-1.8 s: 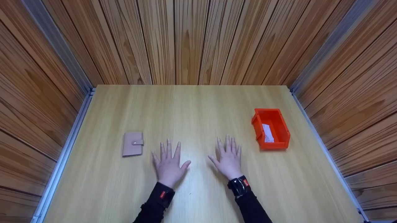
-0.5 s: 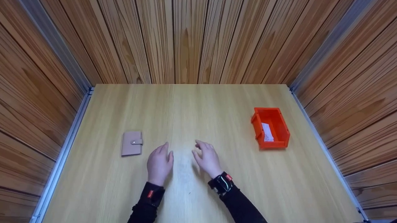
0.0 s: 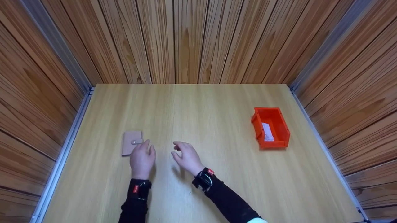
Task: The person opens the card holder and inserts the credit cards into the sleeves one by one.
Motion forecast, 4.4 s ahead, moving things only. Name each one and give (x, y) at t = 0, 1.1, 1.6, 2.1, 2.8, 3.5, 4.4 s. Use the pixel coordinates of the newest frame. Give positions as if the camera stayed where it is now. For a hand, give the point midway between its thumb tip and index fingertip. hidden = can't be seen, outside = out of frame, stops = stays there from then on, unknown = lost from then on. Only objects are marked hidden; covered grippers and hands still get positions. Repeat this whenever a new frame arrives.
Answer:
pink card holder with snap strap: (132, 143) (133, 142) (133, 143) (134, 143) (134, 144) (135, 144) (140, 147)
left hand: (154, 144) (129, 142) (129, 147) (130, 148) (131, 148) (129, 147) (134, 150)
right hand: (176, 148) (158, 150) (156, 150) (151, 152) (150, 153) (147, 150) (153, 149)

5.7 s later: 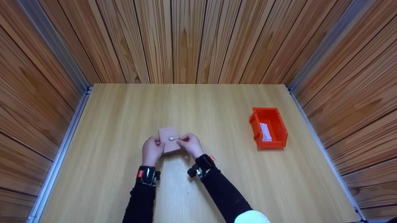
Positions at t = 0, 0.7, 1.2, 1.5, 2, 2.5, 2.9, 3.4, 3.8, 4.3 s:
pink card holder with snap strap: (169, 140) (189, 141) (194, 143) (196, 144) stops
left hand: (164, 143) (185, 145) (190, 147) stops
right hand: (182, 142) (201, 145) (207, 147) (208, 148) (208, 148) (208, 148) (208, 149) (210, 149) (209, 148) (205, 145)

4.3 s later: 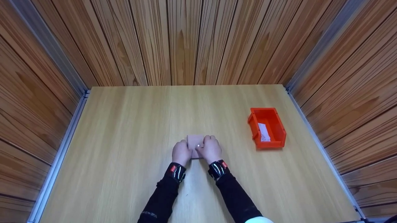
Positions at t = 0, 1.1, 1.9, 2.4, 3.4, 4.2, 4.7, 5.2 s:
right hand: (204, 146) (203, 145) (205, 145) (206, 143) (217, 144) stops

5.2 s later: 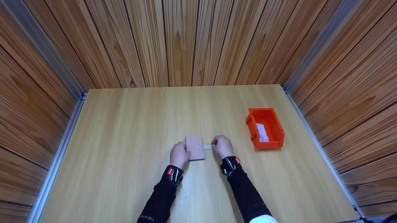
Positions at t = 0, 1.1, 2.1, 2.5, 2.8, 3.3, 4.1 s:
left hand: (190, 151) (206, 152) (205, 151) (203, 150) (200, 148) (194, 148) (183, 150)

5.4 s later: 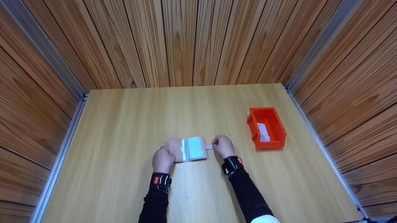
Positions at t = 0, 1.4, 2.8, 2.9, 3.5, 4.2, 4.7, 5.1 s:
right hand: (218, 146) (217, 146) (260, 129) (265, 128) (269, 129) (268, 132) stops

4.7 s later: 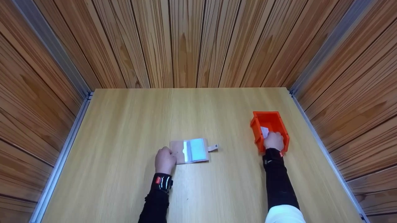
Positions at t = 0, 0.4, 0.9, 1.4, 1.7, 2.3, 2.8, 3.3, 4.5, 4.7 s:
white credit card: (265, 133) (265, 132) (264, 132) (263, 132) (264, 131) (263, 129) (263, 129) (268, 126) (262, 119) (256, 120)
right hand: (271, 137) (271, 137) (269, 136) (269, 134) (269, 133) (269, 131) (270, 131) (278, 126) (272, 119) (266, 120)

